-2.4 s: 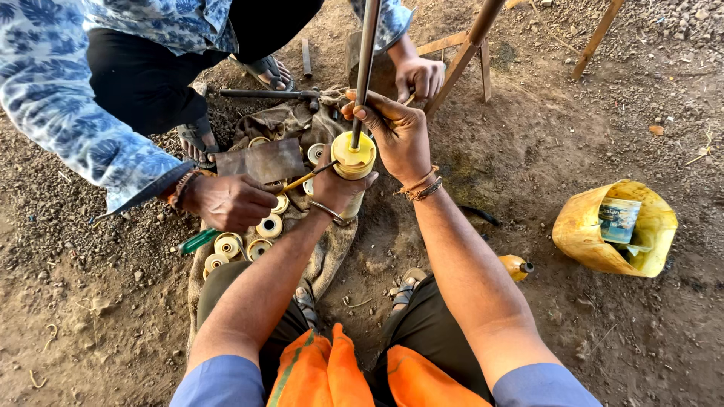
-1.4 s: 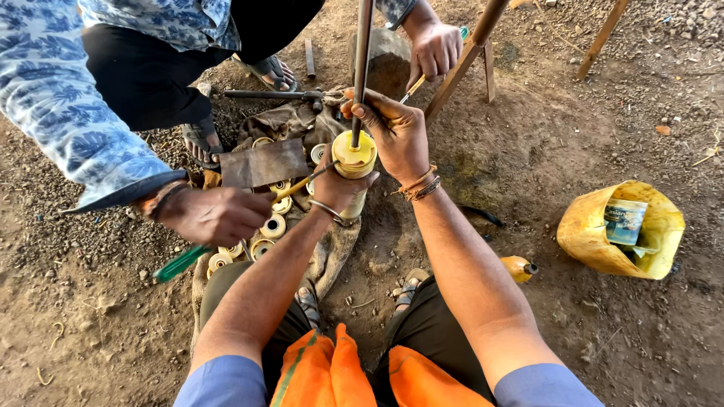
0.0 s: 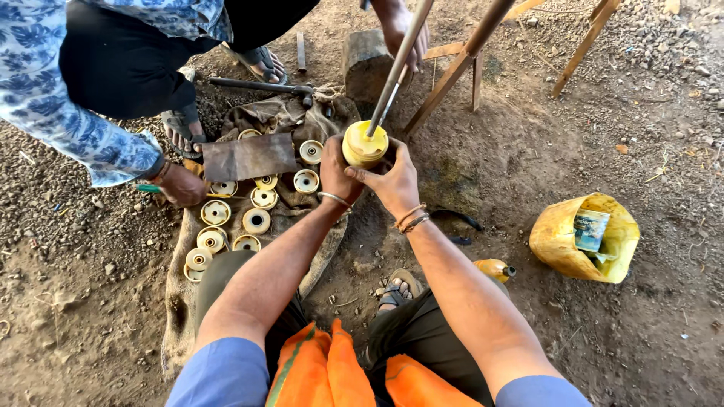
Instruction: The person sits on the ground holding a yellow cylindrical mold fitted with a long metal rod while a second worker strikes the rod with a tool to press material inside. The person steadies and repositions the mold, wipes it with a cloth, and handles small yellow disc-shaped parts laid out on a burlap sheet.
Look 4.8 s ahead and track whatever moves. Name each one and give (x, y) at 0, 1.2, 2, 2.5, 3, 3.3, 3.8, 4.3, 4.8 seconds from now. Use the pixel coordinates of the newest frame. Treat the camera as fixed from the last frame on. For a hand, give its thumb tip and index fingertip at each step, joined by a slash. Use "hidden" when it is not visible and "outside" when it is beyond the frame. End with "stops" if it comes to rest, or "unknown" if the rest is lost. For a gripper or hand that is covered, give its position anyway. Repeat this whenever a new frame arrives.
yellow cylindrical mold with metal rod: (362, 162) (362, 173) (352, 178) (348, 186) (348, 191) (347, 189) (347, 186) (362, 157) (362, 157)
left hand: (375, 159)/(349, 137) (380, 188)/(364, 149) (376, 185)/(360, 140) (375, 171)/(348, 135) (374, 177)/(349, 143) (371, 176)/(346, 143) (372, 175)/(343, 145) (315, 216)/(293, 186) (268, 212)/(245, 206)
right hand: (349, 173)/(385, 143) (347, 179)/(373, 136) (363, 224)/(385, 196) (375, 254)/(388, 236) (358, 252)/(372, 234) (355, 254)/(369, 236) (361, 243)/(374, 224) (388, 199)/(401, 167) (401, 197)/(414, 178)

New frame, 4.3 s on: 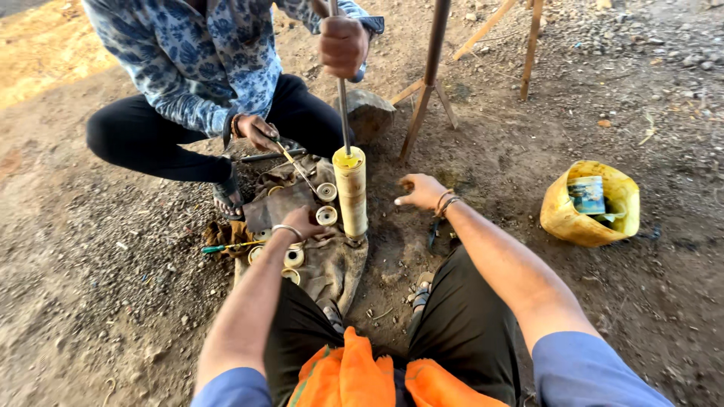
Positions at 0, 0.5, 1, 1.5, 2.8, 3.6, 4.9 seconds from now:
yellow cylindrical mold with metal rod: (352, 194) (352, 194) (352, 194) (352, 194) (352, 194) (352, 194) (374, 166)
brown wiping cloth: (226, 236) (226, 236) (226, 236) (226, 236) (372, 234) (393, 154) (378, 159)
left hand: (334, 231)/(313, 214) (297, 235)/(279, 236) (220, 251)/(225, 258) (239, 253)/(242, 262) (351, 199)/(352, 192) (349, 144)/(344, 136) (372, 173)/(375, 144)
right hand: (388, 202)/(395, 177) (398, 198)/(409, 184) (433, 197)/(436, 193) (473, 214)/(470, 208) (368, 218)/(359, 183) (430, 124)/(445, 118) (386, 162)/(387, 156)

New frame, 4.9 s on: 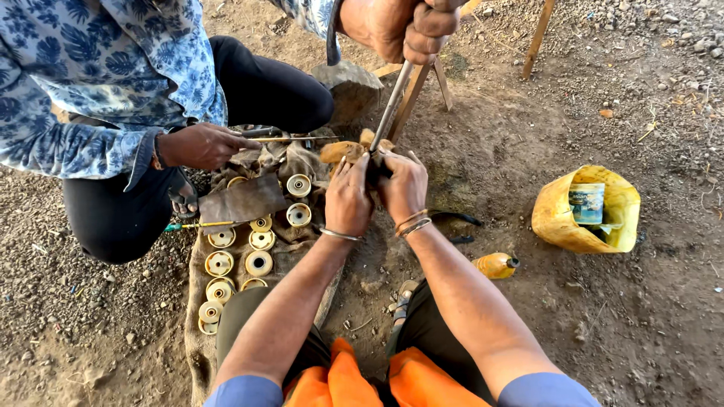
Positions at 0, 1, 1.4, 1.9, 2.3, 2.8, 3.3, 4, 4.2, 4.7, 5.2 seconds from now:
yellow cylindrical mold with metal rod: (362, 181) (351, 198) (343, 198) stops
brown wiping cloth: (362, 156) (353, 174) (364, 202) (386, 229) (387, 249) (388, 229) (432, 214) (432, 222) (426, 230) (330, 264) (319, 271)
left hand: (357, 182)/(362, 148) (363, 207)/(365, 177) (378, 228)/(370, 199) (385, 238)/(375, 198) (372, 244)/(364, 226) (316, 261)/(297, 243) (269, 247)/(257, 250) (266, 252)/(256, 265) (266, 251)/(257, 265) (270, 238)/(260, 243) (286, 262)/(268, 262)
right hand: (374, 169)/(375, 162) (369, 188)/(370, 181) (382, 211)/(386, 208) (384, 214)/(382, 203) (375, 224)/(373, 215) (398, 196)/(398, 190) (433, 194)/(417, 176) (427, 199)/(434, 199) (419, 212)/(424, 205) (364, 257)/(358, 233) (369, 254)/(367, 228)

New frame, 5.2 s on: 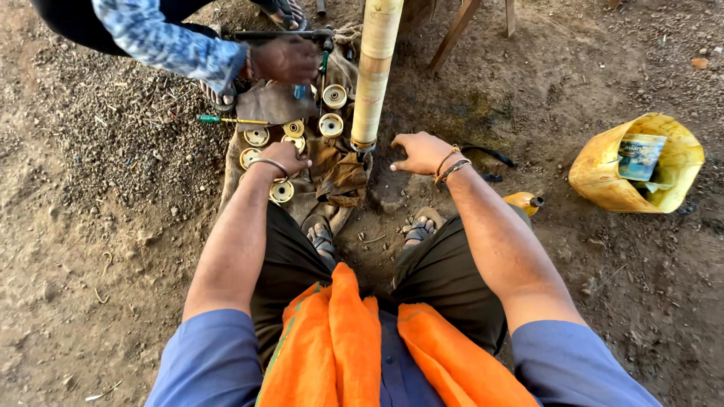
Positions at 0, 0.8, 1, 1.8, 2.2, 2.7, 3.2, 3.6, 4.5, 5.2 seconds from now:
left hand: (313, 164)/(296, 163) (349, 190)/(335, 178) stops

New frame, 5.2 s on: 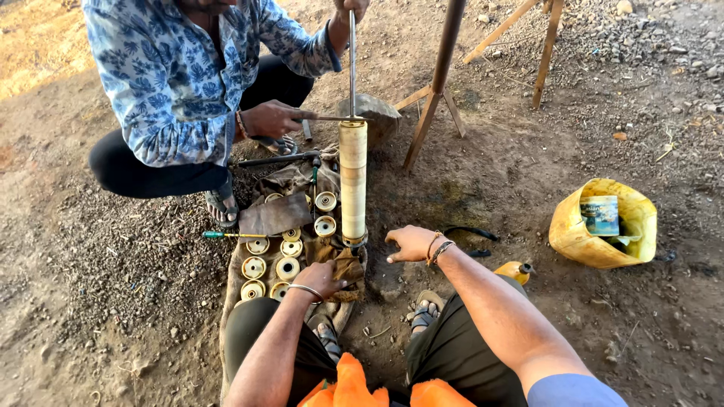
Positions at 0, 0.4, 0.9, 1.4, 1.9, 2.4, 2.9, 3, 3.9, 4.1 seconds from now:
right hand: (388, 262)/(388, 240) (376, 264)/(378, 241) (373, 265)/(376, 243) (373, 265)/(375, 243) (422, 171)/(431, 156) (399, 207)/(401, 168) (379, 257)/(375, 224) (384, 258)/(382, 229) (387, 264)/(385, 235) (387, 264)/(385, 236)

